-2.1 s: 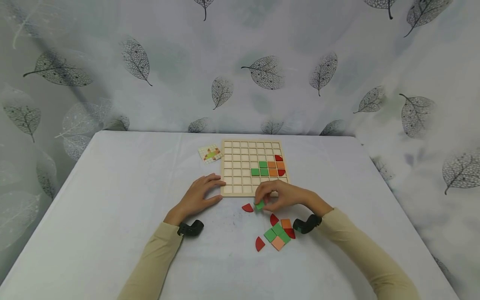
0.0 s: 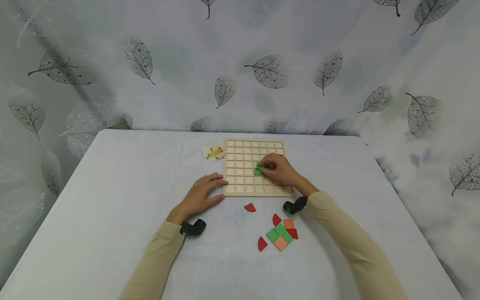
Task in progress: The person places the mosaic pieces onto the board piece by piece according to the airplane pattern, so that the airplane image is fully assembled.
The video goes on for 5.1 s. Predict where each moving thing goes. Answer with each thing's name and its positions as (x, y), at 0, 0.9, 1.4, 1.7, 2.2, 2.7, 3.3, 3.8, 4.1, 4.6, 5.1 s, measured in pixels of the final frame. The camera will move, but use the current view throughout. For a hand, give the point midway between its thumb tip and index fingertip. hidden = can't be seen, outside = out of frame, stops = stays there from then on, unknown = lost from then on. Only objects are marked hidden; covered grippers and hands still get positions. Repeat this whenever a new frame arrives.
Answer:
orange square tile: (289, 223) (289, 223) (289, 223) (289, 223) (289, 223) (289, 223) (289, 224) (287, 216) (287, 215) (287, 214) (283, 206)
right hand: (262, 169) (261, 166) (263, 166) (267, 169) (273, 176) (276, 188) (286, 220) (286, 218) (287, 217) (288, 217) (285, 208)

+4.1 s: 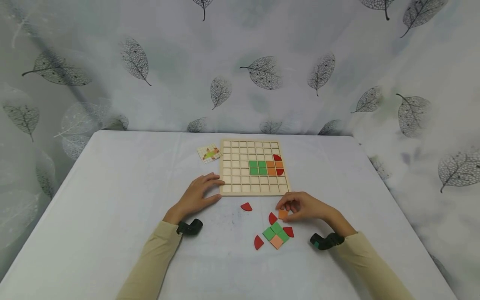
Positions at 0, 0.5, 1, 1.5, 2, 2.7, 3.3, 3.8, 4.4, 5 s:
orange square tile: (283, 214) (282, 213) (279, 205) (272, 196) (266, 187) (257, 180) stops
right hand: (283, 216) (283, 215) (281, 206) (273, 197) (267, 189) (258, 181) (257, 183) (259, 184) (253, 198) (249, 210)

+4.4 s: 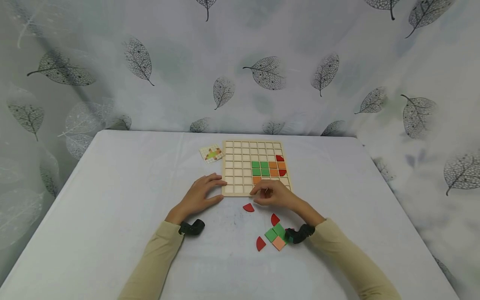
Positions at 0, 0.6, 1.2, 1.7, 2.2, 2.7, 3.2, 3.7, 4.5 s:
red quarter-circle tile: (248, 208) (248, 208) (252, 205) (256, 198) (258, 191) stops
right hand: (255, 198) (251, 211) (254, 208) (260, 201) (261, 195) (262, 191) (264, 191) (267, 200) (279, 233)

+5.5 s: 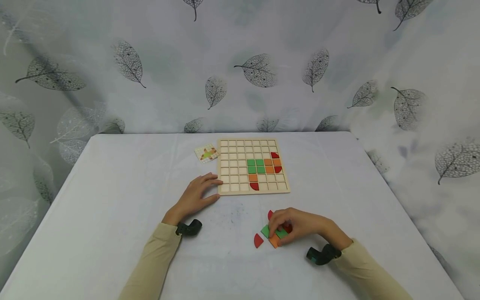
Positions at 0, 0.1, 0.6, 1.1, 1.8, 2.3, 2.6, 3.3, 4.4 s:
orange square tile: (275, 241) (275, 242) (275, 241) (273, 229) (268, 203) (266, 190) (264, 186) (260, 171) (252, 157)
right hand: (277, 242) (277, 244) (276, 245) (276, 233) (271, 207) (269, 193) (265, 188) (263, 172) (251, 157)

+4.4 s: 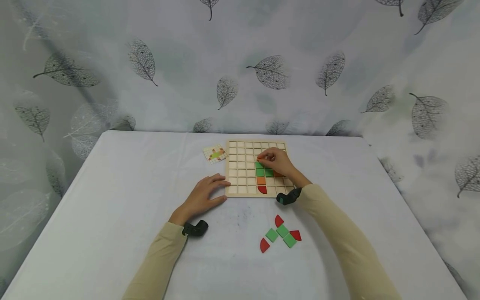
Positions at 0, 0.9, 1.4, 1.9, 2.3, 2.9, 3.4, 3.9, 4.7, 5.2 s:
red quarter-circle tile: (279, 221) (279, 221) (279, 221) (279, 221) (279, 221) (279, 221) (279, 221) (275, 217) (271, 204) (271, 188)
right hand: (260, 160) (262, 157) (262, 163) (264, 175) (266, 188) (274, 211) (279, 223) (276, 221) (273, 207) (274, 191)

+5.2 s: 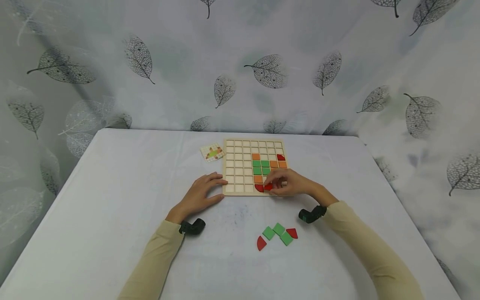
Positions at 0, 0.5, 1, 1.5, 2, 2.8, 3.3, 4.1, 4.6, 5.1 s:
red quarter-circle tile: (269, 187) (266, 178) (263, 167) (261, 157) (259, 151) stops
right hand: (271, 190) (268, 180) (264, 169) (263, 158) (259, 152) (257, 152) (258, 152) (261, 155) (263, 164) (261, 180)

